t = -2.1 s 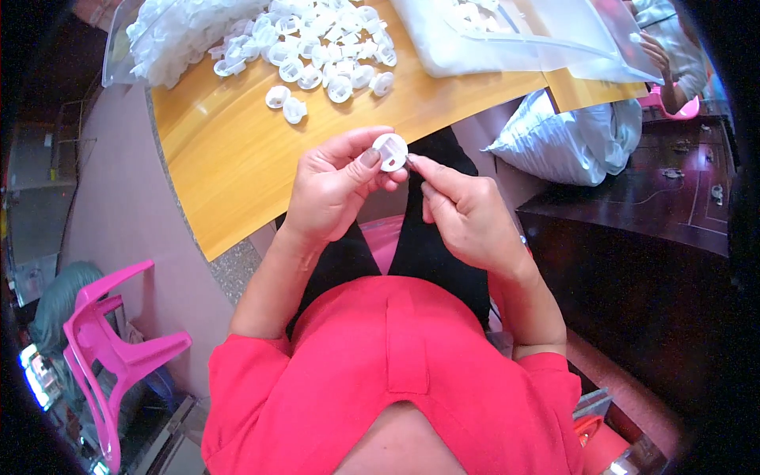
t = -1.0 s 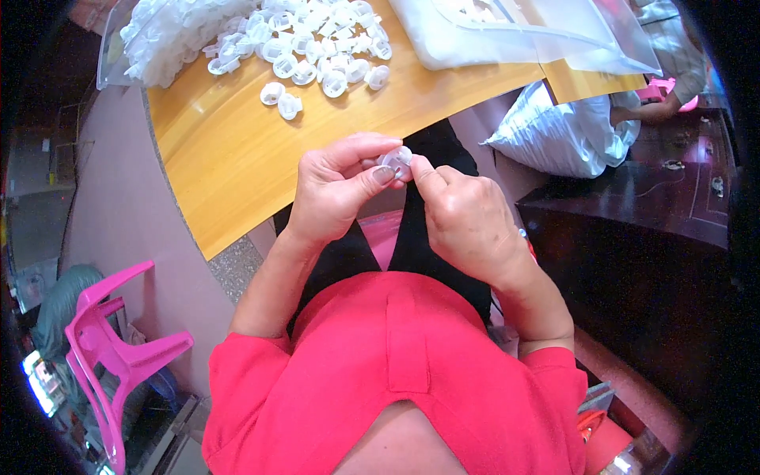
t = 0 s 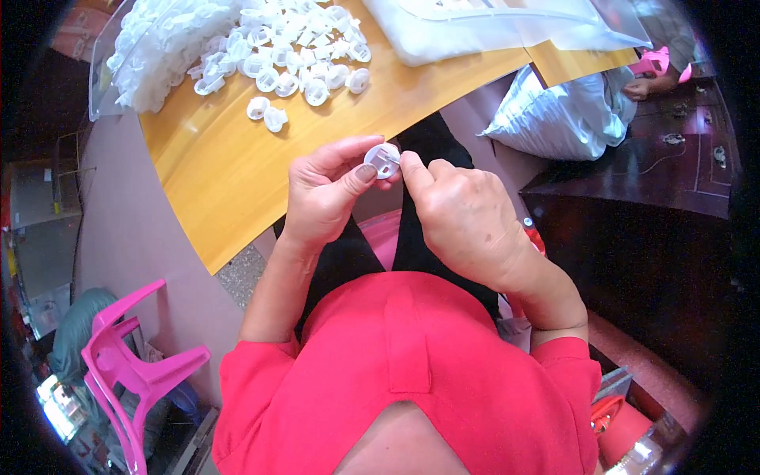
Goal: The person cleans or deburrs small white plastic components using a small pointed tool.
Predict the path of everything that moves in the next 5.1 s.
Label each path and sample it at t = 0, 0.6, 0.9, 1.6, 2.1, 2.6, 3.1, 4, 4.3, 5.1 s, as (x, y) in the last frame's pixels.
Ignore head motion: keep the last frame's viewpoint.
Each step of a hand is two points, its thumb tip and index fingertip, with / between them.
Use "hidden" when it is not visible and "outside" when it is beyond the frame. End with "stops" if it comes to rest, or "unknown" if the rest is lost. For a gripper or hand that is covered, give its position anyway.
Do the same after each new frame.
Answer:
round white plastic cap: (382, 162) (384, 168) (384, 169) (379, 156) (379, 158) (380, 161) (386, 168) (380, 173) (384, 184) (369, 170)
small pointed metal tool: (398, 160) (397, 167) (397, 168) (393, 164) (389, 162) (391, 165) (394, 173) (390, 181) (392, 189) (401, 176)
left hand: (372, 170)/(380, 137) (378, 175)/(383, 150) (380, 177)/(387, 153) (367, 166)/(376, 134) unknown
right hand: (430, 194)/(419, 164) (430, 191)/(419, 178) (429, 191)/(420, 183) (412, 192)/(404, 179) (403, 193)/(397, 179) (411, 197)/(409, 175) (421, 201)/(412, 178) (420, 206)/(414, 178) (421, 207)/(422, 199) (441, 203)/(426, 181)

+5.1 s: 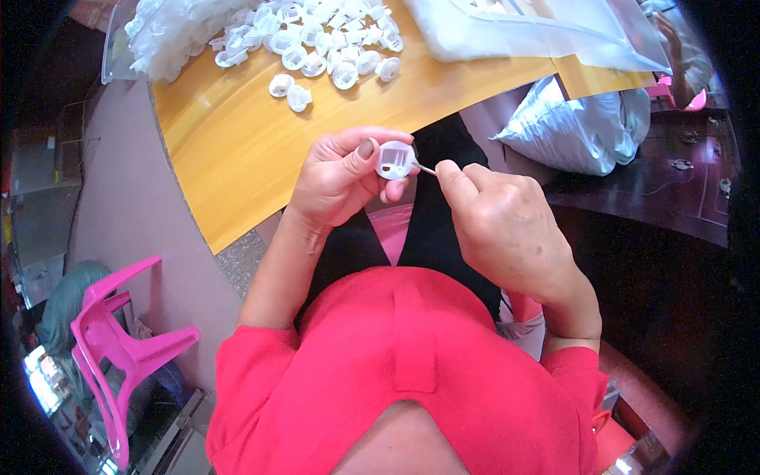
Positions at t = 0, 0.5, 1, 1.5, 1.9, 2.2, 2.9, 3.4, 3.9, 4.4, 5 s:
round white plastic cap: (395, 160) (403, 164) (400, 170) (398, 172) (405, 179) (394, 158) hidden hidden hidden hidden hidden
round white plastic cap: (281, 85) (281, 85) (281, 85) (281, 85) (281, 85) (281, 85) (281, 85) (280, 85) (285, 88) (393, 139) (399, 162)
small pointed metal tool: (427, 170) (410, 172) (406, 178) (404, 179) (410, 187) (417, 153) (419, 175) (416, 175) (414, 169) (420, 127) (427, 148)
left hand: (367, 142)/(408, 137) (383, 149)/(412, 146) (390, 152)/(411, 156) (392, 153)/(409, 156) (402, 160)/(415, 165) (373, 138)/(405, 138) outside (272, 80)/(271, 64) (267, 89)/(280, 62) (365, 152)/(382, 117) (387, 172)/(399, 128)
right hand: (465, 201)/(453, 177) (444, 202)/(440, 189) (433, 204)/(436, 196) (434, 205)/(432, 193) (441, 215)/(435, 199) (450, 186)/(438, 167) (442, 194)/(433, 180) (436, 193)/(429, 182) (433, 190)/(429, 183) (424, 162)/(414, 135) (448, 178)/(437, 149)

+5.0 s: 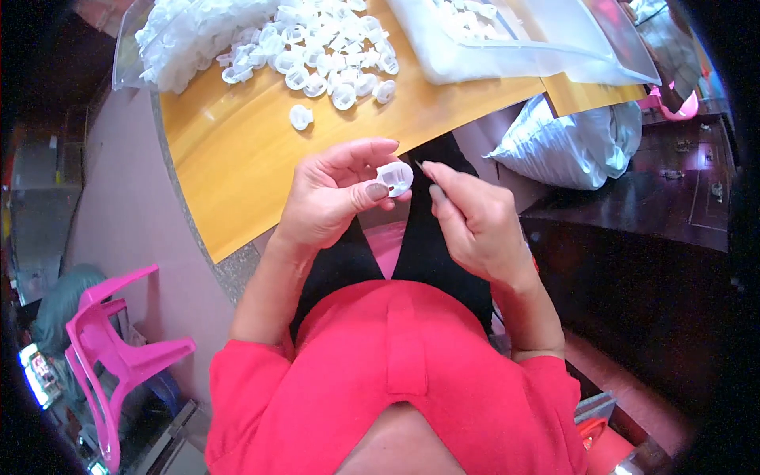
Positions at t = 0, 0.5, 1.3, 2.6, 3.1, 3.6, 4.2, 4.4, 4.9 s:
round white plastic cap: (394, 178) (400, 177) (404, 174) (409, 172) (409, 176) (412, 185) (411, 180) (408, 178) (407, 184)
small pointed metal tool: (420, 165) (413, 185) (415, 183) (425, 181) (420, 179) (421, 188) (420, 182) (417, 181) (414, 187)
left hand: (382, 187)/(394, 147) (388, 191)/(400, 156) (393, 183)/(404, 156) (386, 167)/(406, 151) (390, 172)/(408, 157) (399, 182)/(414, 167) (397, 183)/(411, 162) stops
right hand: (439, 193)/(429, 166) (440, 215)/(422, 183) (440, 208)/(423, 176) (449, 214)/(438, 179) (439, 213)/(436, 186) (447, 216)/(436, 199) (434, 208)/(443, 204) (430, 208)/(436, 205) (437, 211)/(429, 204)

